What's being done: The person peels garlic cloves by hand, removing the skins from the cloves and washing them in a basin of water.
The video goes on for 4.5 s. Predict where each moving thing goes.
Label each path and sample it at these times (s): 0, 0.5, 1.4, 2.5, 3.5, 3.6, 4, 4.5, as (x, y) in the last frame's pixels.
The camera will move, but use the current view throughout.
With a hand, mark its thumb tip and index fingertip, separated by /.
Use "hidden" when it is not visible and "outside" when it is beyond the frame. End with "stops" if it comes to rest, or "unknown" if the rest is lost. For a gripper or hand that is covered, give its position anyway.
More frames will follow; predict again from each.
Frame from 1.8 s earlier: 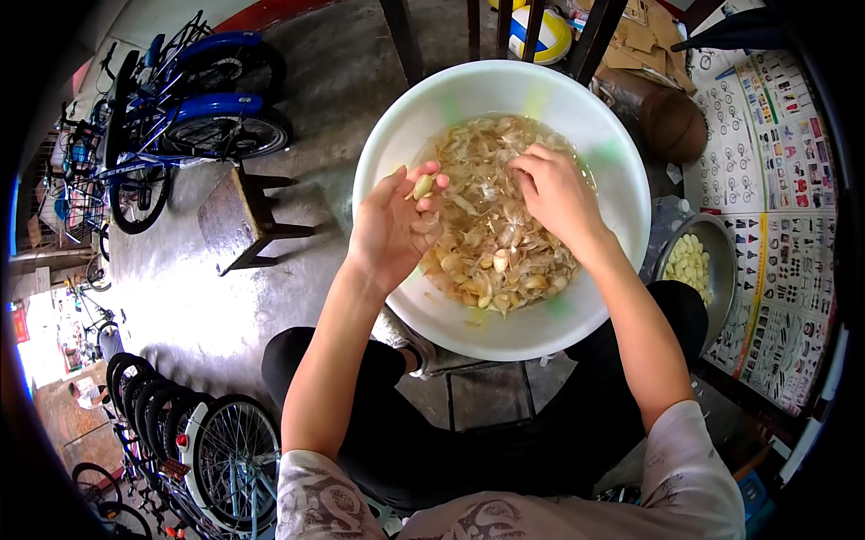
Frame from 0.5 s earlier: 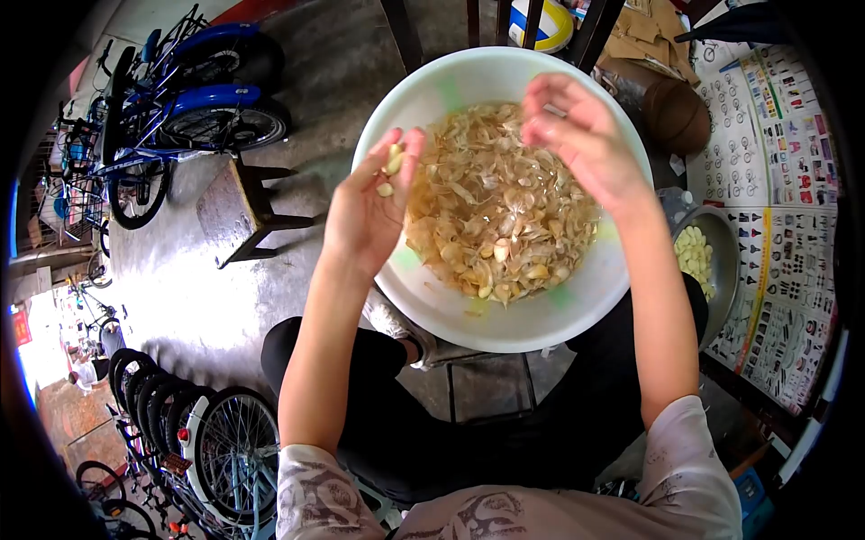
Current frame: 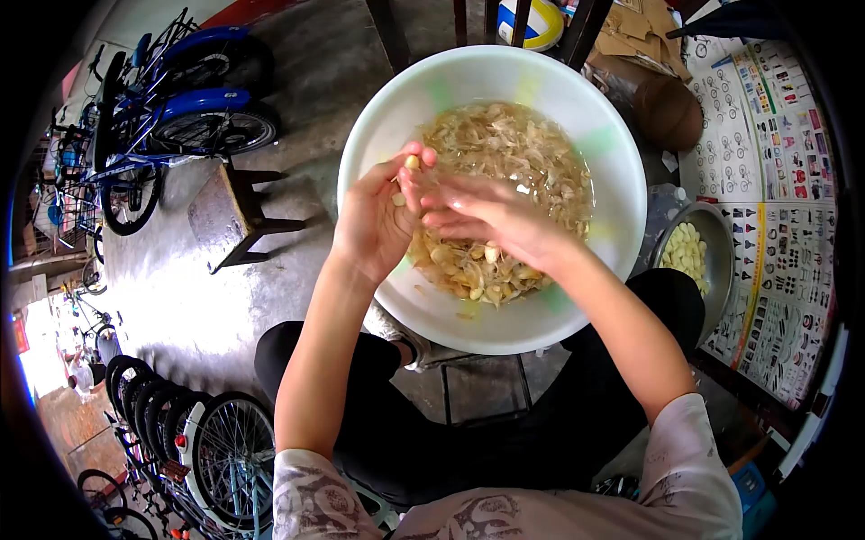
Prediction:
handful of peeled garlic cloves: (403, 189) (423, 191) (378, 188) hidden hidden (410, 194) (411, 193) (403, 185)
left hand: (397, 155)/(417, 147) (426, 165)/(441, 162) (371, 140)/(372, 176) (455, 194)/(442, 179) (445, 188)/(439, 179) (442, 188)/(438, 179) (449, 190)/(448, 182) (443, 171)/(445, 177)
right hand: (446, 196)/(429, 188) (473, 177)/(449, 179) (508, 198)/(503, 192) (468, 176)/(457, 157) (461, 182)/(452, 164) (459, 185)/(445, 162) (456, 191)/(455, 177) (466, 173)/(453, 155)

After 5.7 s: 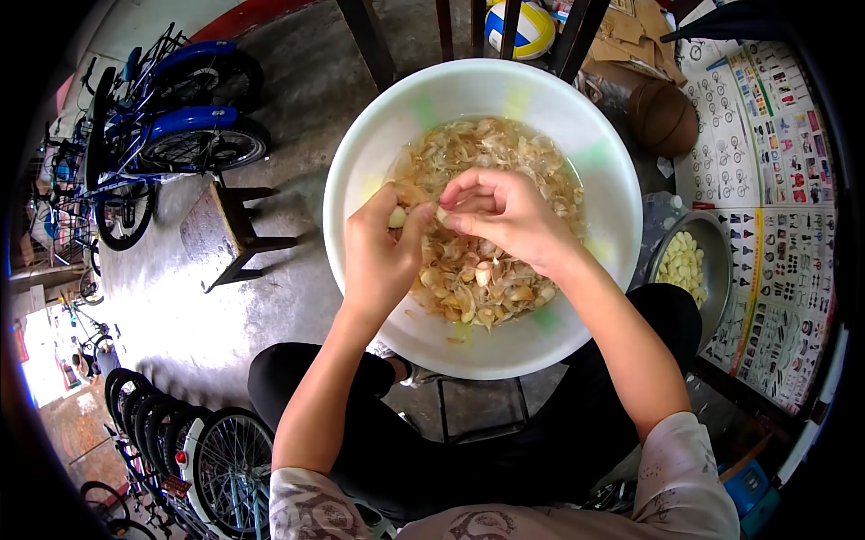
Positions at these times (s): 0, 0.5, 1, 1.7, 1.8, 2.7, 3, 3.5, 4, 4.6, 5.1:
handful of peeled garlic cloves: (397, 217) (395, 217) (395, 217) (385, 204) (384, 196) (402, 183) (404, 199) (389, 192) (382, 201) hidden hidden
small garlic clove: (442, 213) (452, 202) (450, 202) (480, 159) (487, 156) (460, 166) (447, 187) hidden hidden hidden hidden
left hand: (426, 205)/(420, 206) (429, 202)/(431, 203) (428, 205)/(431, 207) (418, 187)/(417, 191) (420, 182)/(411, 182) (437, 169)/(437, 156) (443, 194)/(443, 174) (386, 162)/(405, 167) (370, 176)/(393, 170) (405, 190)/(416, 181) (406, 205)/(402, 204)
right hand: (448, 223)/(442, 204) (451, 210)/(435, 180) (453, 213)/(450, 193) (492, 159)/(480, 141) (498, 149)/(482, 135) (473, 168)/(457, 156) (467, 181)/(449, 174) (454, 213)/(441, 204) (424, 258)/(422, 250) (437, 253)/(435, 248) (494, 231)/(480, 210)

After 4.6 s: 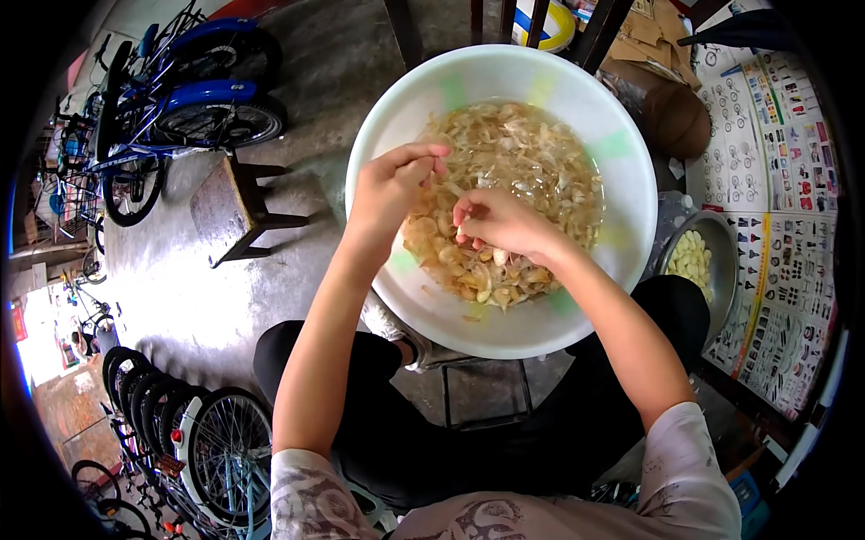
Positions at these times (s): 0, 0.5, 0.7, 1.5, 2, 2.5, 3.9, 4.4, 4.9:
handful of peeled garlic cloves: hidden hidden hidden hidden (414, 171) (425, 156) (405, 165) (411, 168) (417, 171)
plump garlic clove: hidden hidden hidden hidden hidden hidden hidden (459, 192) (474, 166)
left hand: (433, 162)/(443, 155) (428, 181)/(423, 181) (428, 152)/(426, 150) (424, 169)/(410, 153) (406, 115)/(449, 135) (395, 112)/(440, 120) (395, 131)/(408, 144) (417, 132)/(435, 140) (479, 186)/(469, 159)
right hand: (458, 229)/(456, 225) (513, 213)/(500, 192) (524, 196)/(516, 165) (515, 192)/(513, 195) (495, 199)/(507, 194) (532, 182)/(526, 178) (459, 232)/(450, 218) (457, 211)/(456, 182) (486, 172)/(489, 168)

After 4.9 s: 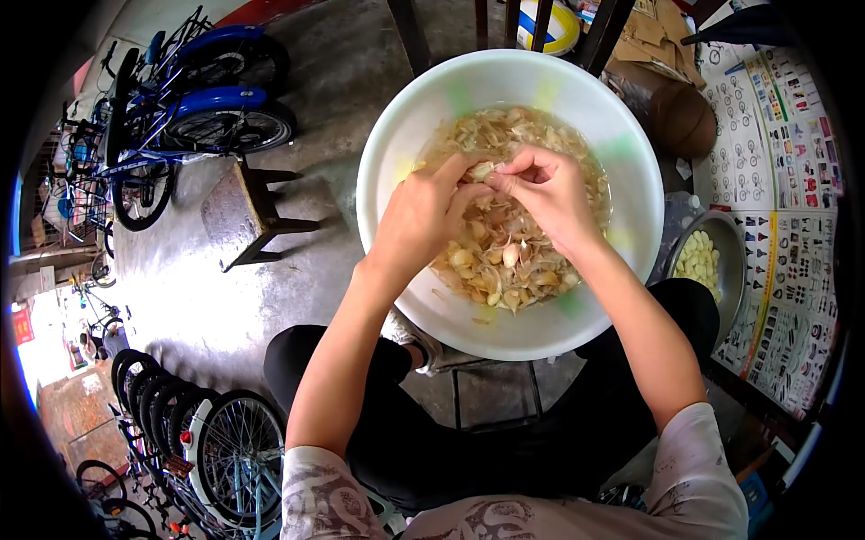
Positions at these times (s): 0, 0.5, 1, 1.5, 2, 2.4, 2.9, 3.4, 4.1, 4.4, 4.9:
handful of peeled garlic cloves: (426, 176) (432, 179) (437, 181) (430, 181) hidden hidden hidden hidden hidden (443, 197) hidden
plump garlic clove: (481, 170) (447, 142) (452, 145) (447, 144) (493, 163) (497, 168) (492, 176) (488, 180) (483, 172) (457, 154) (484, 170)
left hand: (486, 190)/(477, 163) (433, 138)/(465, 141) (444, 149)/(475, 147) (432, 142)/(463, 141) (485, 174)/(489, 154) (493, 183)/(487, 157) (492, 189)/(486, 177) (486, 188)/(492, 184) (478, 179)/(488, 181) (447, 153)/(467, 162) (489, 182)/(491, 171)
right hand: (493, 176)/(497, 172) (520, 175)/(515, 167) (510, 175)/(520, 166) (524, 212)/(513, 198) (510, 160)/(501, 149) (507, 170)/(509, 151) (507, 173)/(511, 163) (499, 193)/(507, 184) (497, 176)/(510, 174) (496, 195)/(508, 188) (502, 174)/(498, 158)

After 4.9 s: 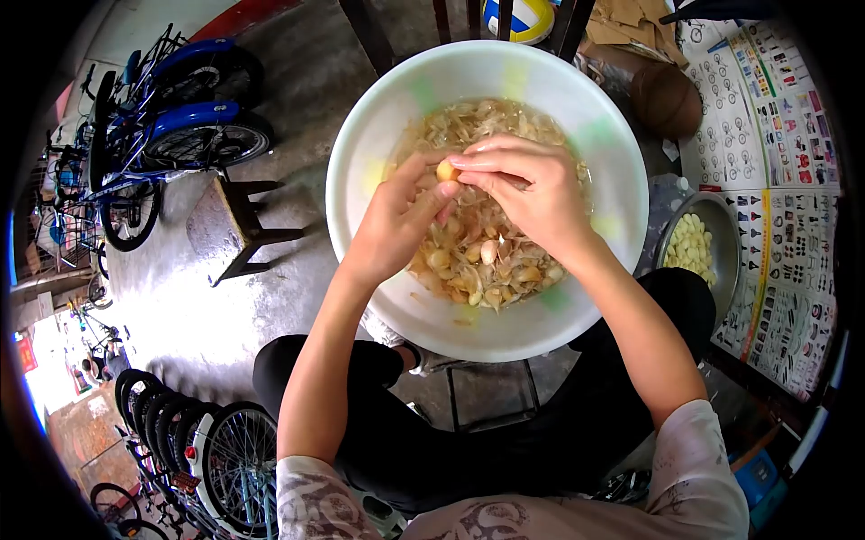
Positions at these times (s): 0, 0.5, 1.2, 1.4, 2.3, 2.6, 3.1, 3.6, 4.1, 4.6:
handful of peeled garlic cloves: hidden hidden (426, 190) (423, 197) (404, 190) (409, 196) (419, 205) (403, 214) (407, 201) (411, 206)
plump garlic clove: (447, 170) (452, 176) (451, 176) (450, 178) (425, 166) (449, 190) (448, 197) (444, 220) (450, 191) (449, 177)
left hand: (454, 181)/(457, 169) (459, 188)/(459, 184) (458, 189)/(440, 176) (460, 193)/(439, 179) (436, 180)/(419, 163) (457, 206)/(441, 177) (461, 223)/(440, 191) (460, 249)/(446, 213) (462, 207)/(454, 197) (440, 174)/(458, 186)
right hand: (466, 173)/(459, 157) (465, 173)/(473, 169) (465, 178)/(459, 165) (470, 178)/(466, 166) (500, 156)/(466, 122) (466, 192)/(459, 173) (464, 196)/(456, 181) (464, 224)/(464, 214) (466, 207)/(472, 195) (471, 188)/(476, 181)

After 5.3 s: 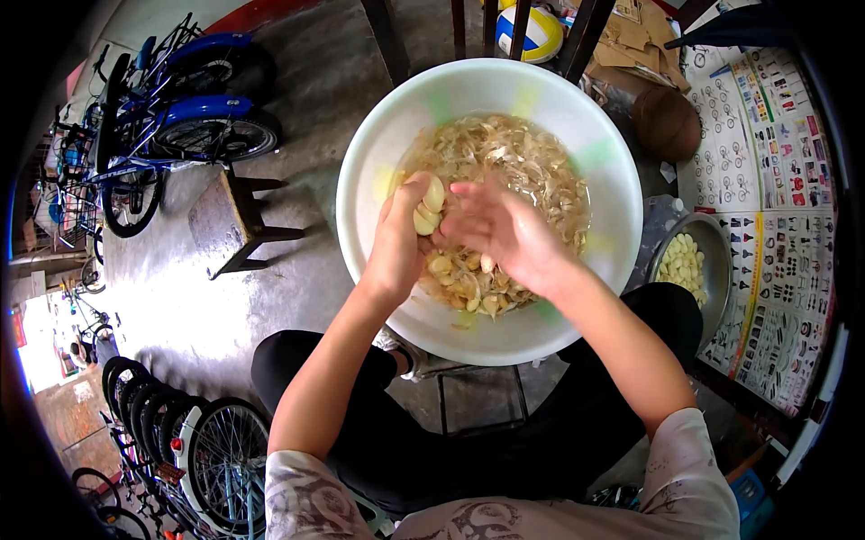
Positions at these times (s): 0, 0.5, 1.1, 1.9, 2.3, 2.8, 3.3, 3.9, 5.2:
handful of peeled garlic cloves: (426, 219) (441, 226) (427, 221) (431, 207) (471, 206) (518, 205) (519, 195) (735, 290) hidden
left hand: (423, 174)/(443, 200) (428, 174)/(463, 194) (416, 173)/(445, 187) (412, 178)/(435, 193) (498, 230)/(511, 212) (421, 172)/(427, 156) (424, 184)/(424, 171) (437, 239)/(437, 209) (472, 195)/(484, 152)
right hand: (482, 184)/(460, 188) (448, 219)/(463, 204) (459, 204)/(455, 195) (481, 207)/(461, 190) (507, 172)/(479, 178) (490, 175)/(483, 185) (510, 168)/(488, 170) (737, 246)/(725, 245) (501, 174)/(484, 141)

